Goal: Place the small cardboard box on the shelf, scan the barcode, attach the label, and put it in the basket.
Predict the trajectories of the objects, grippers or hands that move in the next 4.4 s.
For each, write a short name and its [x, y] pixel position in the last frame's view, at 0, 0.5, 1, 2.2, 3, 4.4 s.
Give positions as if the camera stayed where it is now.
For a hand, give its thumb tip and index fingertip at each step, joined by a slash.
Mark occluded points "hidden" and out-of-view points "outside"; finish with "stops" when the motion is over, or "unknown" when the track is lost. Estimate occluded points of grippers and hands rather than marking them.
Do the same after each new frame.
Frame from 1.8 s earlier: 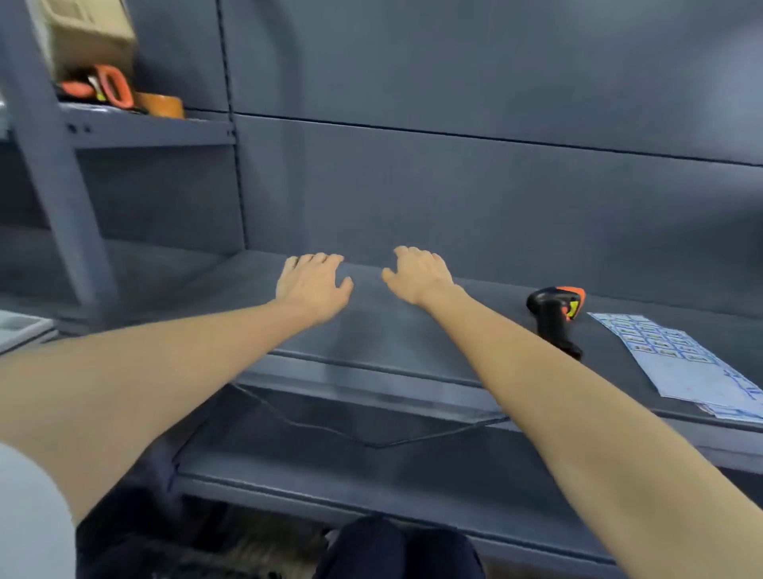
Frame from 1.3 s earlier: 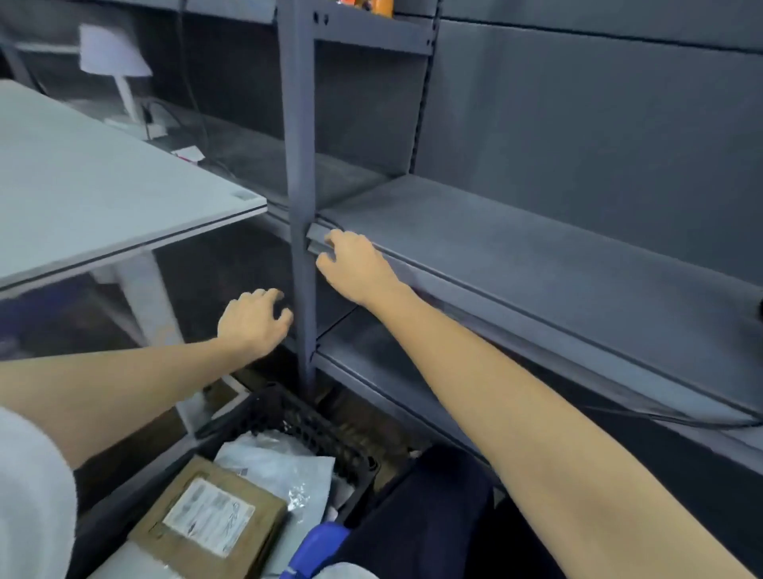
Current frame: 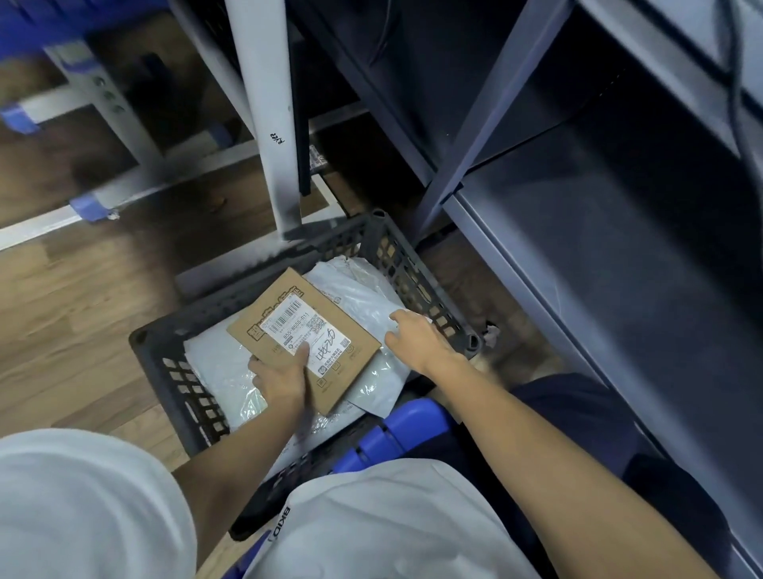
small cardboard box: [305, 339] [333, 328] [346, 310] hidden hidden hidden
left hand: [305, 343]/[261, 358] [329, 336]/[288, 312] [331, 309]/[294, 280] unknown
right hand: [391, 332]/[394, 318] [406, 329]/[411, 315] [423, 303]/[429, 284] outside outside unknown

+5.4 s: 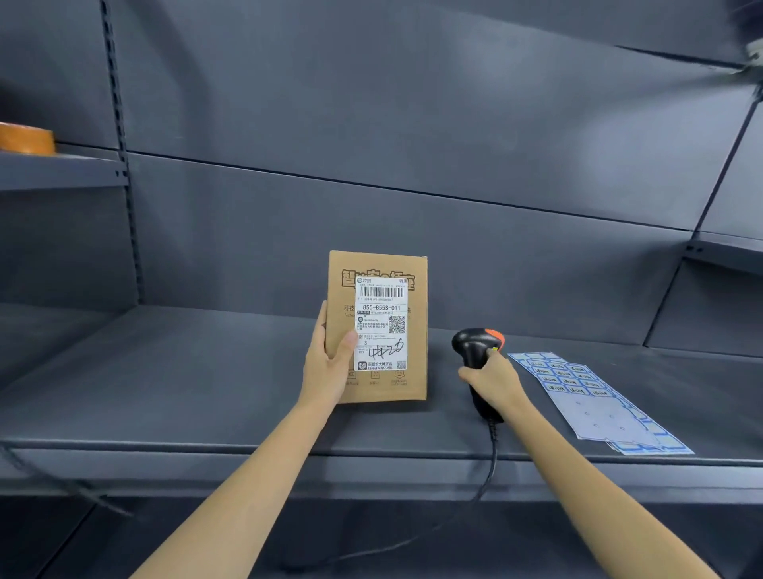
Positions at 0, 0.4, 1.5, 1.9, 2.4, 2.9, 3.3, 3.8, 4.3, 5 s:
small cardboard box: [378, 327] [381, 329] [393, 374] [395, 375] [427, 415] stops
partly used sheet of blue labels: [588, 402] [588, 402] [598, 406] [610, 401] [472, 310] [351, 369] [353, 370] [352, 362] [336, 372] [275, 371]
small blue-bordered sticker: hidden hidden hidden hidden [498, 291] [382, 338] [388, 345] [383, 345] [402, 328] [382, 362]
small blue-bordered sticker: hidden hidden hidden hidden [463, 293] [351, 342] [357, 346] [355, 347] [332, 347] [269, 344]
left hand: [356, 331]/[328, 303] [355, 330]/[330, 305] [352, 353]/[342, 359] [353, 352]/[333, 351] [370, 301]/[347, 303] [351, 347]/[352, 329] [356, 352]/[358, 332] [355, 346]/[358, 325] [332, 348]/[329, 326] [271, 348]/[265, 327]
right hand: [461, 372]/[473, 367] [460, 381]/[476, 374] [618, 411]/[636, 424] [622, 408]/[651, 413] [493, 315]/[491, 301] [380, 358]/[386, 315] [384, 355]/[382, 331] [386, 346]/[376, 339] [411, 332]/[405, 332] [382, 360]/[379, 369]

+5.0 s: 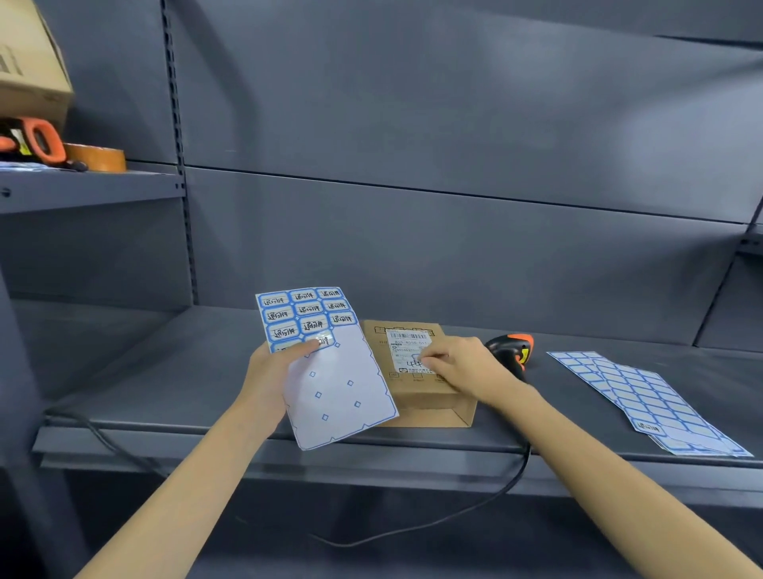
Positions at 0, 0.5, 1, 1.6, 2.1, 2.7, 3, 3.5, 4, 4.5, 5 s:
small cardboard box: [417, 376] [417, 376] [419, 373] [429, 355] [506, 299] outside outside outside outside outside outside
partly used sheet of blue labels: [324, 365] [395, 340] [631, 373] [639, 406] stops
small blue-bordered sticker: [423, 358] [424, 358] [425, 358] [440, 356] [521, 305] outside outside outside outside outside outside
small blue-bordered sticker: [320, 339] [388, 314] hidden hidden hidden hidden hidden hidden hidden hidden hidden
left hand: [321, 343]/[315, 323] [387, 316]/[381, 295] [405, 353]/[378, 359] [411, 357]/[387, 337] [494, 311]/[451, 285] [727, 514]/[706, 465] outside outside outside outside outside
right hand: [423, 357]/[420, 365] [422, 327]/[423, 325] [653, 363]/[667, 359] [645, 393]/[663, 384] [564, 285]/[529, 303] outside outside outside outside outside outside

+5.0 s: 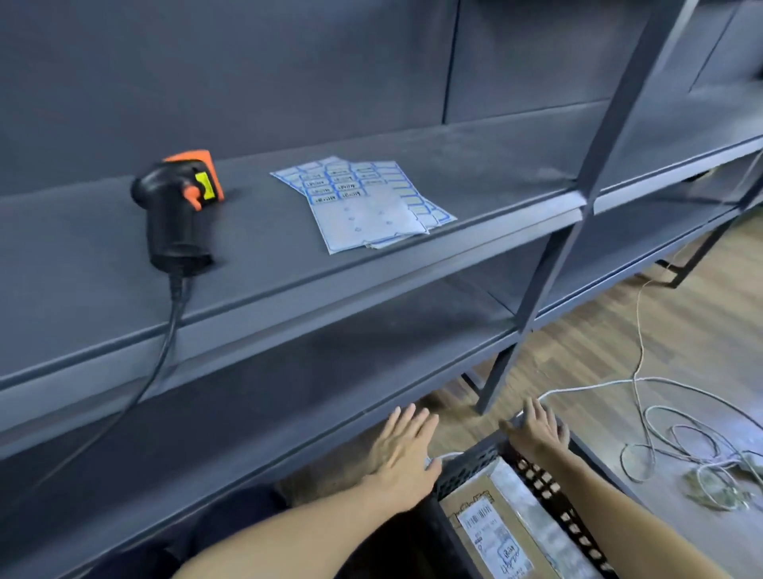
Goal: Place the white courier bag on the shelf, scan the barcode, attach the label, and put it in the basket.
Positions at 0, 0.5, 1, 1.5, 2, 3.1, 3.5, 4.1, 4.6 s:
left hand: [442, 445]/[437, 401] [423, 288]/[429, 231] outside unknown
right hand: [498, 417]/[526, 396] [500, 227]/[523, 217] [74, 139]/[106, 108] unknown

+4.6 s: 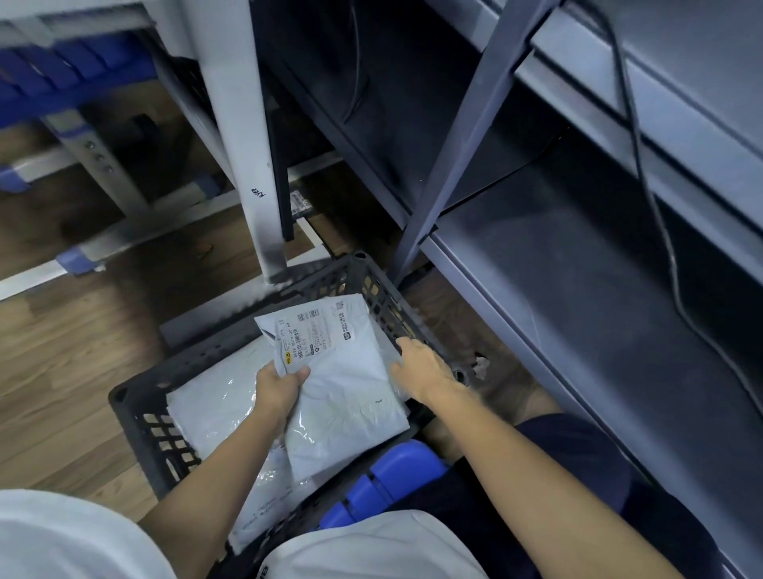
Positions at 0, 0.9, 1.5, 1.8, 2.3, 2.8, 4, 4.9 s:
white courier bag: [337, 382] [720, 64] hidden hidden hidden hidden hidden outside
left hand: [305, 368]/[303, 360] [467, 38]/outside unknown
right hand: [398, 360]/[400, 347] outside unknown

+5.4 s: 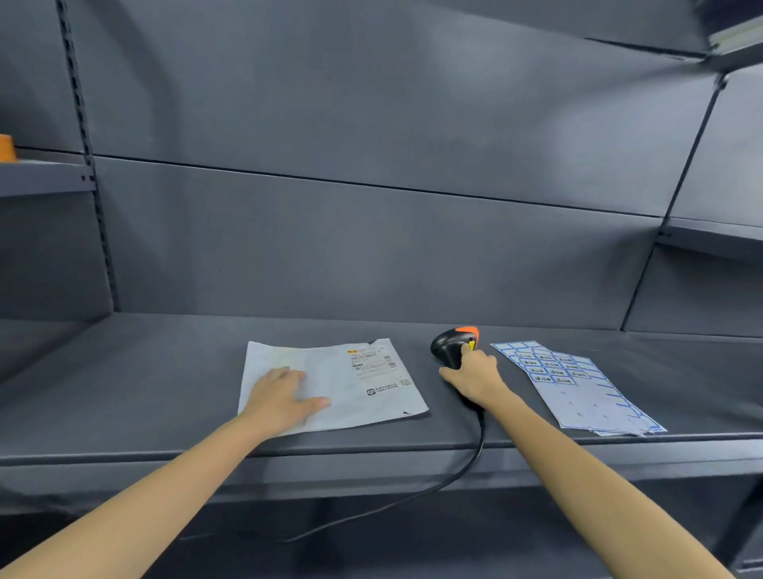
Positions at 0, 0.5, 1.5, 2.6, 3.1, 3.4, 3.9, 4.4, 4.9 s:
partly used sheet of blue labels: [577, 393] [585, 392] [380, 397] [333, 402] [261, 397] [257, 401] [329, 362] [551, 356] [563, 391]
small blue-bordered sticker: hidden hidden [369, 360] [369, 349] [389, 362] [372, 378] [374, 379] [377, 379] [366, 379]
white courier bag: [331, 384] [272, 384] [272, 384] [272, 384] [272, 384] [272, 384] [272, 384] [332, 389] [325, 379]
left hand: [328, 395]/[302, 367] [328, 400]/[307, 374] [346, 345]/[359, 339] [319, 353]/[331, 342] [244, 355]/[255, 340] [238, 360]/[250, 343] [302, 323]/[315, 309] [282, 395]/[228, 383] [258, 377]/[261, 367]
right hand: [441, 365]/[461, 361] [575, 391]/[600, 394] [389, 372]/[407, 342] [379, 354]/[372, 363] [385, 359]/[383, 366] [379, 376]/[378, 384] [357, 330]/[355, 337] [563, 348]/[579, 346] [556, 381]/[582, 368]

